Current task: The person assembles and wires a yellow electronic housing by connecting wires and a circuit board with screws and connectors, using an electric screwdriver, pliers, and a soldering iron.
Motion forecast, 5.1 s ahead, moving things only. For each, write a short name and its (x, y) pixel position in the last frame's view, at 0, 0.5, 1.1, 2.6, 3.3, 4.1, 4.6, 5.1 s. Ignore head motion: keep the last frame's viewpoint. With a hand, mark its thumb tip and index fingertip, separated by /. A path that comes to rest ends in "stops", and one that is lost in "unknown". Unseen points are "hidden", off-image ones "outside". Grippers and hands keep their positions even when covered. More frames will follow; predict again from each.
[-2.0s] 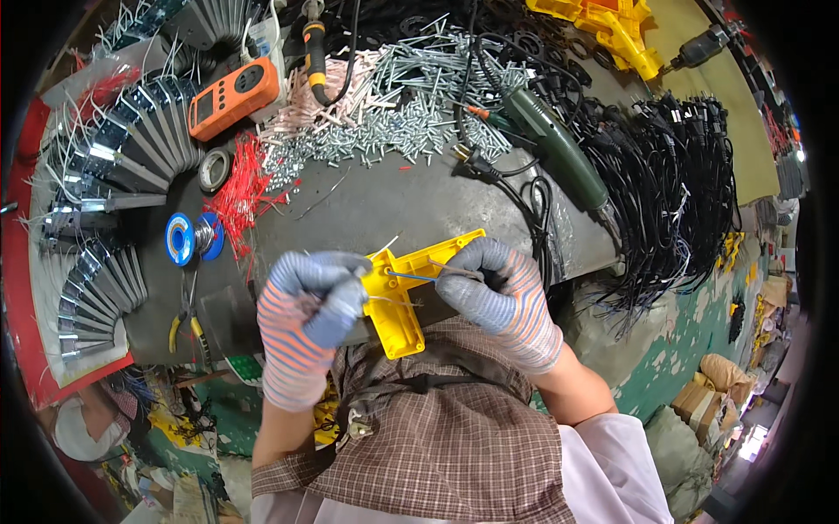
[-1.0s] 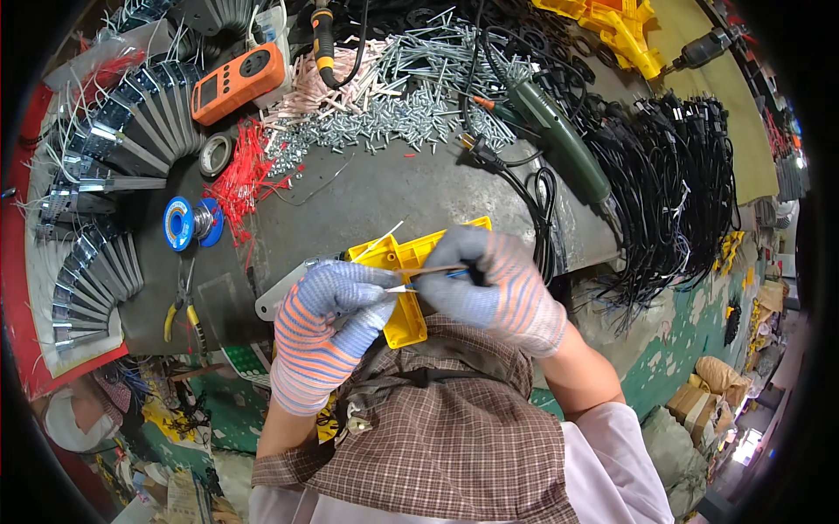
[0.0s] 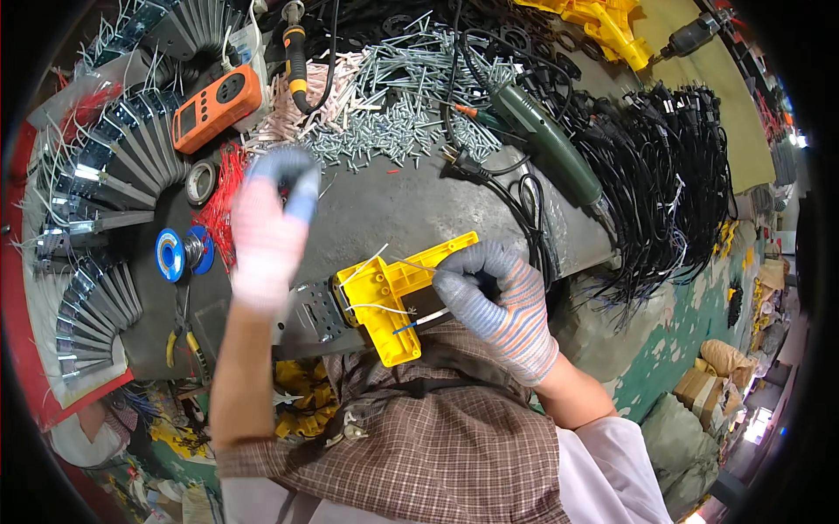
black power cord with plug: (531, 223) (523, 225) (524, 231) (542, 225) (540, 232) (542, 211) (529, 321) (519, 317)
white insulating sleeve: (430, 317) (416, 350) (381, 335) (424, 255) hidden hidden hidden hidden
white insulating sleeve: hidden (350, 300) (369, 295) (404, 251) (426, 270) (449, 290) hidden hidden
left hand: (309, 178)/(302, 164) (354, 315)/(325, 309) (363, 314)/(350, 304) (382, 250)/(383, 235) (350, 276)/(332, 223) (458, 229)/(464, 232) (470, 230)/(471, 230) (471, 227)/(477, 237)
right hand: (442, 287)/(439, 279) (417, 310)/(420, 301) (405, 307)/(392, 291) (448, 262)/(425, 234) (403, 293)/(388, 253) (499, 275)/(487, 261) (501, 228)/(501, 206) (505, 215)/(497, 198)

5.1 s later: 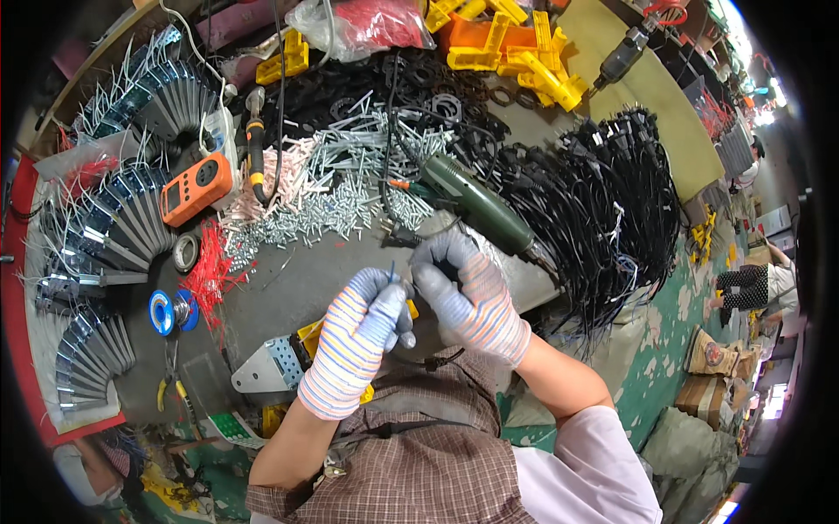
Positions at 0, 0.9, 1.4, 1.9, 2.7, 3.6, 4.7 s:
black power cord with plug: (446, 359) (411, 231) (415, 250) (419, 276) (443, 281) (479, 297) (472, 291)
yellow-handled pliers: (170, 377) (170, 377) (170, 377) (170, 377) (166, 392) (507, 364) (504, 402)
left hand: (399, 289)/(407, 296) (391, 307)/(393, 305) (410, 331)/(411, 320) (391, 324)/(402, 313) (344, 295)/(361, 289) (484, 342)/(491, 343) (486, 377)/(488, 372)
right hand: (424, 277)/(419, 264) (404, 295)/(404, 282) (429, 316)/(426, 300) (421, 322)/(404, 306) (174, 394)/(167, 387) (485, 413)/(504, 376) (500, 431)/(501, 416)

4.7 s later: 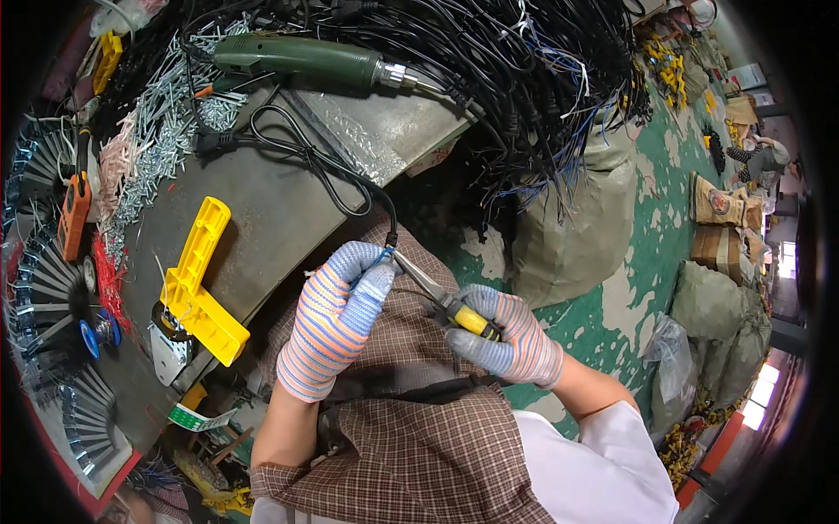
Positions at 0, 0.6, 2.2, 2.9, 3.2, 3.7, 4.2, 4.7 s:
black power cord with plug: (315, 160) (315, 161) (301, 196) (297, 199) (297, 198) (299, 197) (296, 237) (295, 184)
yellow-handled pliers: (446, 301) (435, 342) (458, 315) (455, 329) (455, 326) (458, 331) (515, 324) (495, 255)
left hand: (386, 274)/(391, 265) (407, 323)/(412, 300) (427, 284)/(424, 265) (420, 305)/(420, 279) (419, 300)/(422, 283) (426, 315)/(429, 286) (361, 340)/(366, 324) (328, 313)/(340, 291)
right hand: (447, 347)/(448, 322) (411, 372)/(405, 367) (454, 350)/(455, 332) (434, 361)/(434, 346) (436, 358)/(431, 344) (436, 369)/(436, 353) (528, 335)/(514, 319) (497, 341)/(466, 245)

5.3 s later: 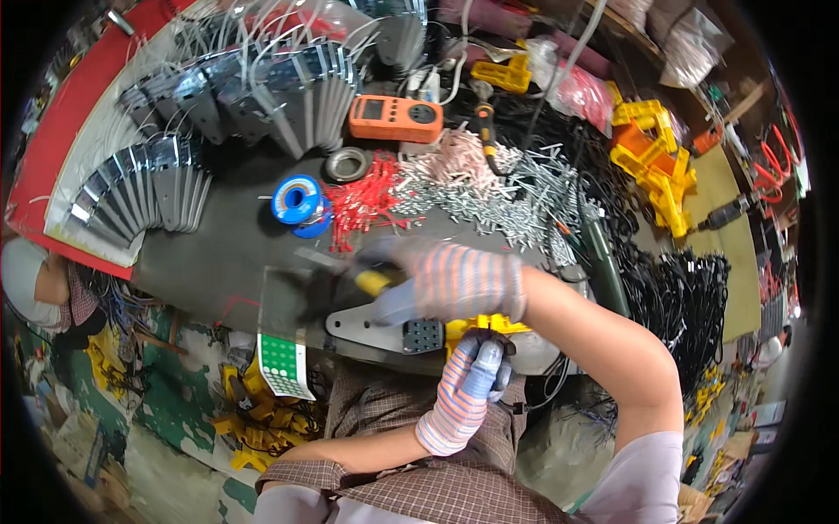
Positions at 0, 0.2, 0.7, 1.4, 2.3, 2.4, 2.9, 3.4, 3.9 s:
black power cord with plug: (557, 373) (545, 394) (561, 348) (581, 317) (592, 323) (593, 324) (591, 327) (590, 320) (587, 319)
yellow-handled pliers: (354, 272) (267, 286) (278, 268) stops
small component with red wire leads: hidden hidden hidden hidden (478, 279) (494, 293) (499, 308) (490, 358) (486, 350)
left hand: (493, 348)/(501, 347) (479, 352)/(485, 337) (495, 302)/(503, 289) (476, 307)/(485, 285) (447, 281)/(447, 268) (463, 300)/(463, 289) (486, 330)/(474, 316) (485, 350)/(477, 337) (470, 304)/(475, 285)
right hand: (377, 314)/(368, 262) (284, 323)/(289, 281) (581, 295)/(579, 290) (539, 357)/(536, 351) (496, 346)/(497, 332) (504, 328)/(501, 309) (504, 323)/(495, 320) (521, 331)/(507, 327) (527, 325)/(519, 328)

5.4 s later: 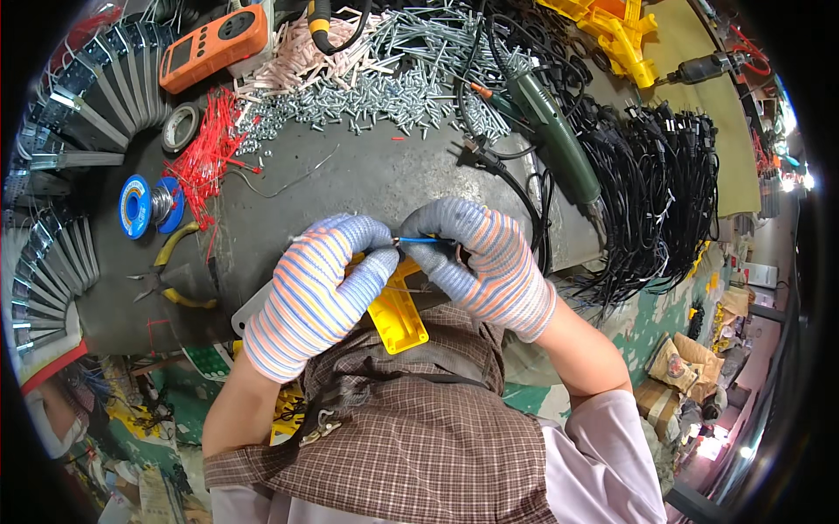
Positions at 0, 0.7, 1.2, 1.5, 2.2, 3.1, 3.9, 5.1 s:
small component with red wire leads: (406, 285) (406, 285) hidden hidden hidden hidden hidden (373, 241)
left hand: (386, 259)/(384, 248) (384, 251)/(376, 242) (388, 256)/(382, 241) (391, 258)/(386, 241) (392, 259)/(383, 245) (395, 265)/(390, 245) (392, 231)/(383, 221) (400, 299)/(394, 281)
right hand: (416, 249)/(409, 233) (426, 245)/(410, 238) (416, 250)/(409, 245) (414, 250)/(414, 247) (422, 262)/(416, 242) (418, 255)/(420, 238) (511, 271)/(488, 250) (438, 308)/(433, 289)

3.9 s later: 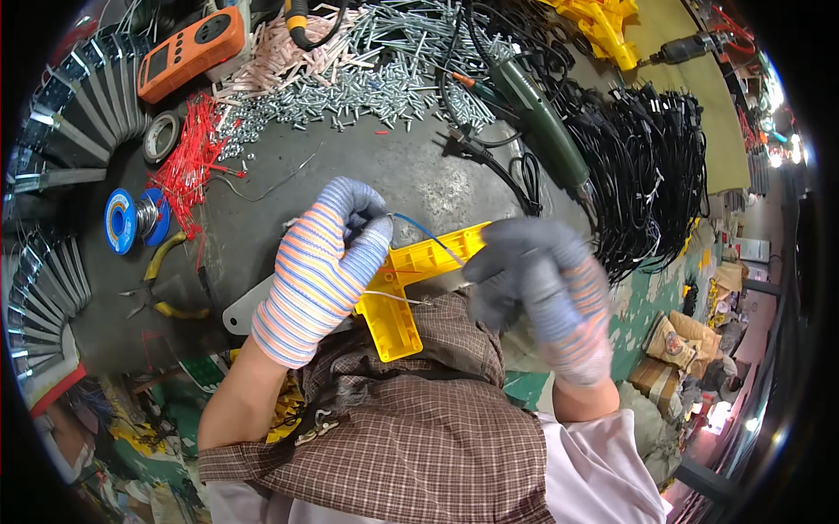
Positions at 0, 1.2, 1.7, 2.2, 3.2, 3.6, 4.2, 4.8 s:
black power cord with plug: (527, 194) (533, 214) (535, 216) (534, 219) (527, 211) (529, 211) (531, 211) (529, 204)
left hand: (383, 226)/(373, 217) (396, 295)/(389, 277) (396, 301)/(386, 282) (386, 291)/(375, 279) (382, 278)/(375, 265) (385, 279)/(380, 260) (389, 284)/(380, 268) (392, 282)/(382, 268)
right hand: (509, 260)/(484, 240) (435, 302)/(430, 283) (430, 294)/(419, 270) (423, 285)/(408, 240) (409, 272)/(410, 253) (406, 277)/(403, 270) (414, 285)/(409, 258) (418, 274)/(412, 251)

